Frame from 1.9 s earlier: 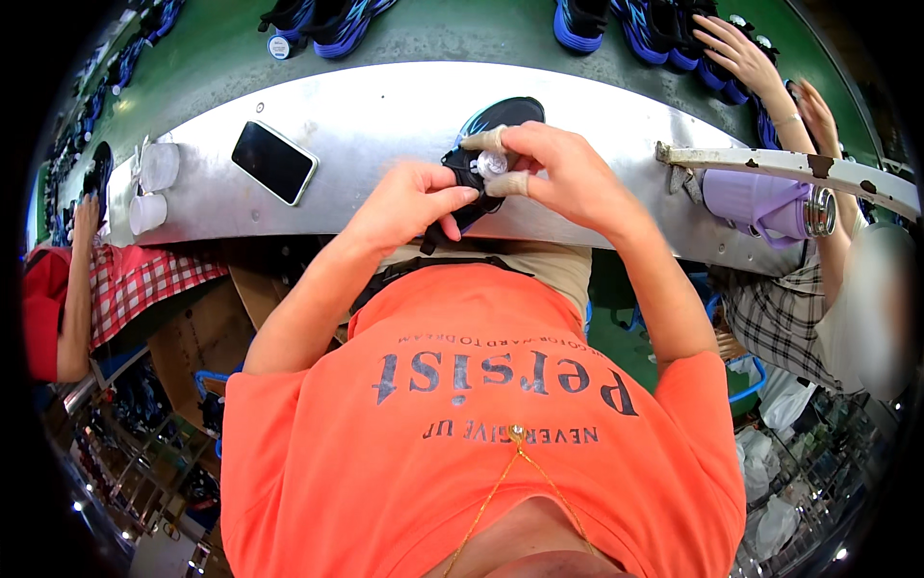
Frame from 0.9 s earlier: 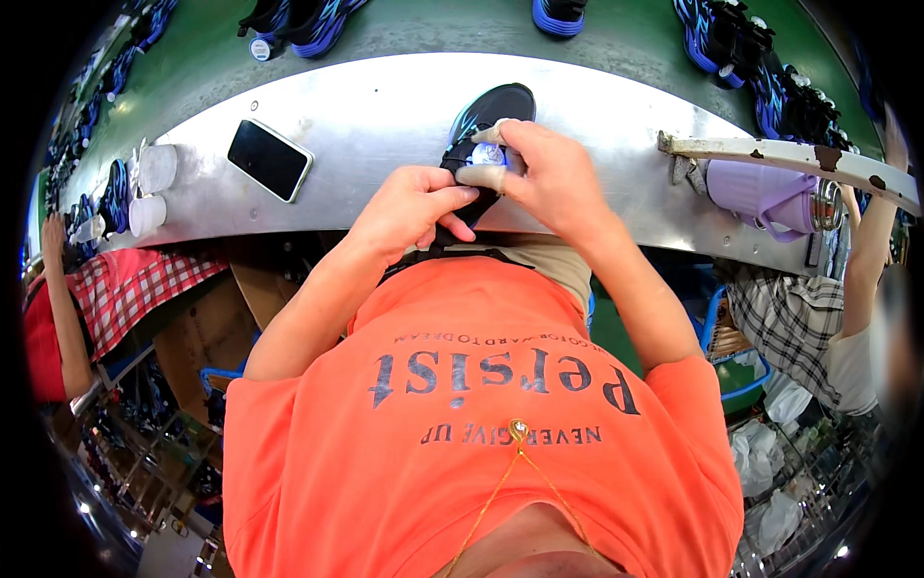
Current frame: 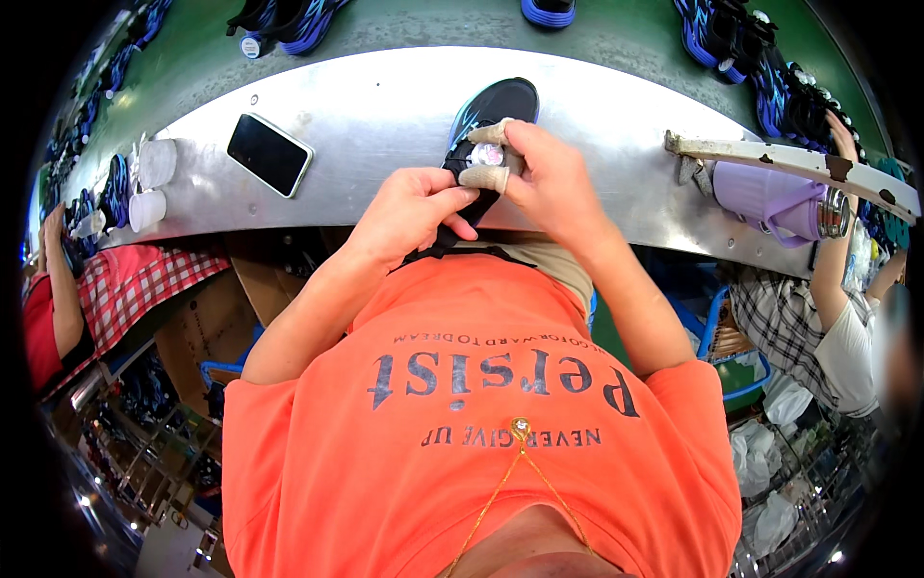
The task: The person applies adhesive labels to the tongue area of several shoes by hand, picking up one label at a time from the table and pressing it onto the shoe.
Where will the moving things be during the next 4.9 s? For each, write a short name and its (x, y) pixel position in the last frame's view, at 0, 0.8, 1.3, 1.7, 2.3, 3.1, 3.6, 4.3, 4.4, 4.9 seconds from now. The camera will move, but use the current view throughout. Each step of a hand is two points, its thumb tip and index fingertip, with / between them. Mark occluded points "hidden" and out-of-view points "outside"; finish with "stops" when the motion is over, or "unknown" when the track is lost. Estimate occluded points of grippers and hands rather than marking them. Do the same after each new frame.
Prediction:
black and blue sneaker with dial: (485, 153) (469, 159) (464, 153) (470, 150) (481, 149) (478, 145) (479, 149) outside outside outside
black and blue sneaker with dial: (745, 43) (745, 43) (745, 43) (745, 43) (745, 43) (745, 43) (745, 43) outside (696, 1) (625, 93)
black and blue sneaker with dial: (706, 30) (706, 30) (706, 30) (706, 30) (706, 30) (706, 30) (706, 30) outside outside (500, 104)
black and blue sneaker with dial: (547, 12) (547, 12) (547, 12) (547, 12) (547, 12) (547, 12) (547, 12) (547, 12) outside outside
left hand: (469, 189)/(474, 202) (484, 174)/(482, 139) (435, 182)/(458, 213) (459, 184)/(479, 201) (467, 186)/(485, 201) (471, 184)/(491, 200) (470, 194)/(489, 208) outside (502, 14)/outside (479, 139)/(466, 95)
right hand: (486, 177)/(483, 141) (495, 116)/(491, 85) (512, 145)/(493, 116) (500, 142)/(487, 112) (530, 160)/(510, 127) (488, 181)/(472, 153) (489, 179)/(502, 156) (640, 31)/(665, 8) (644, 35)/(667, 15) (503, 218)/(509, 187)

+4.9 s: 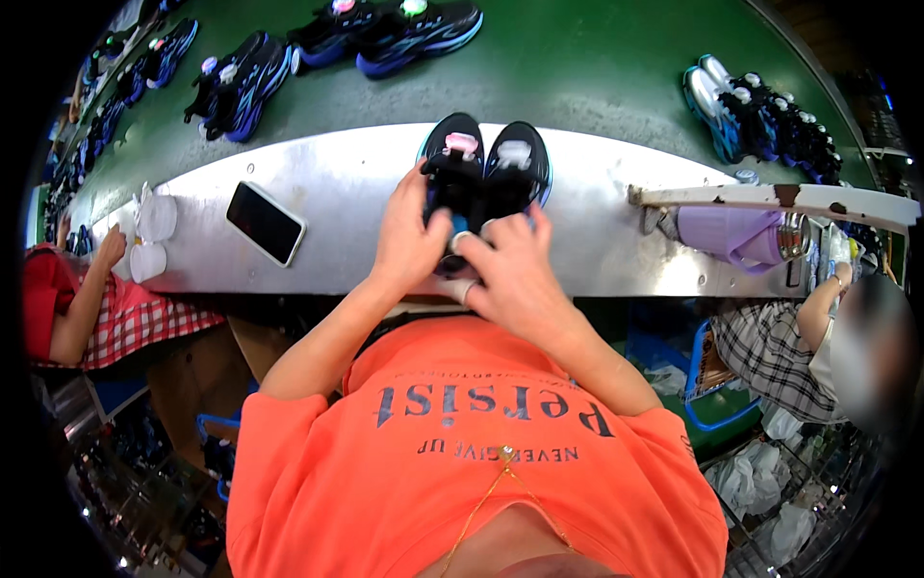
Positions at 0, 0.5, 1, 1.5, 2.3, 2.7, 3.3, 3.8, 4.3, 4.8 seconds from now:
black and blue sneaker with dial: (514, 181) (500, 233) (505, 232) (501, 223) (520, 208) (520, 210) (511, 211) (504, 214) stops
black and blue sneaker with dial: (452, 176) (418, 161) stops
left hand: (440, 207)/(428, 165) (468, 234)/(466, 209) (473, 206)/(463, 208) (488, 235)/(486, 249) (494, 252)/(497, 260) (493, 253)/(499, 261) (491, 253)/(503, 269) (492, 253)/(502, 270) (490, 254)/(502, 267) (497, 255)/(509, 265)
right hand: (460, 279)/(464, 252) (544, 227)/(521, 177) (521, 237)/(504, 212) (510, 228)/(512, 200) (507, 245)/(508, 210) (507, 239)/(501, 207) (505, 243)/(497, 209) (502, 246)/(504, 218) (496, 245)/(492, 220) (520, 247)/(519, 210)

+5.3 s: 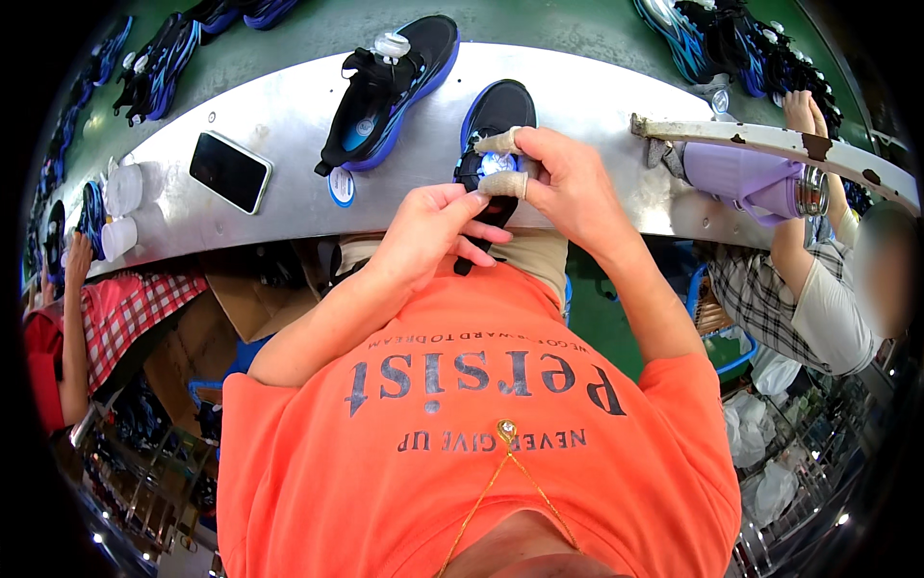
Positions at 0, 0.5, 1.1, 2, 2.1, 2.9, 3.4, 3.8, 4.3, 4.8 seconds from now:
black and blue sneaker with dial: (492, 153) (522, 55) outside stops
black and blue sneaker with dial: (388, 94) (395, 82) (446, 144) (450, 141) (452, 139) (455, 141) (456, 145) stops
left hand: (485, 190)/(500, 202) (364, 91)/(361, 66) (405, 142)/(406, 129) (439, 175)/(421, 189) (439, 176)/(422, 189) (444, 182)/(433, 201) (448, 184)/(434, 204) (450, 187)/(439, 206) (450, 190)/(440, 206) (452, 178)/(463, 193)
right hand: (505, 182)/(499, 153) (552, 62)/(557, 22) (466, 157)/(441, 116) (457, 166)/(457, 126) (461, 163)/(459, 122) (453, 163)/(457, 124) (455, 167)/(455, 134) (453, 172)/(464, 142) (462, 168)/(455, 135) (462, 165)/(454, 138)

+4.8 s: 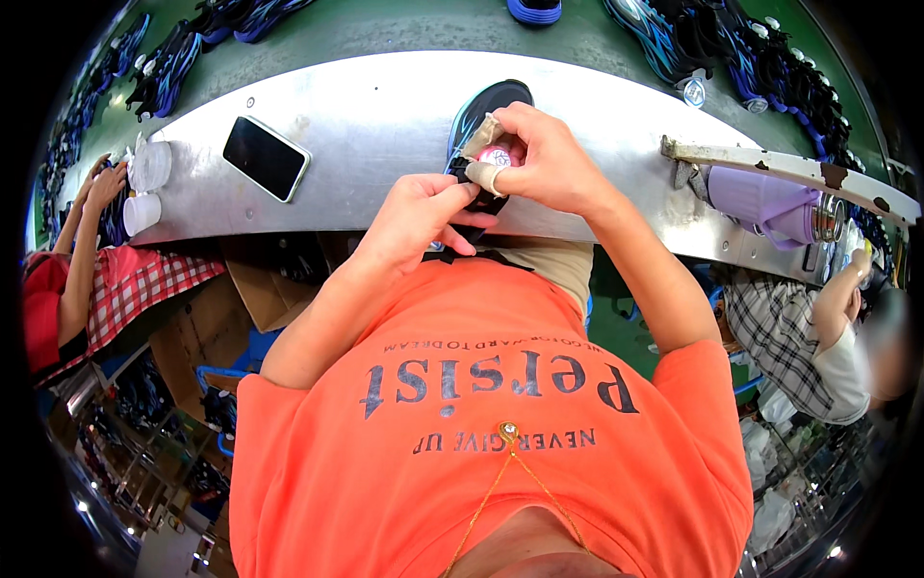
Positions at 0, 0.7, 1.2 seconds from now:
left hand: (475, 183)/(485, 199) (467, 205)/(468, 208) (438, 227)/(443, 173)
right hand: (486, 171)/(480, 144) (490, 170)/(492, 139) (625, 90)/(624, 75)

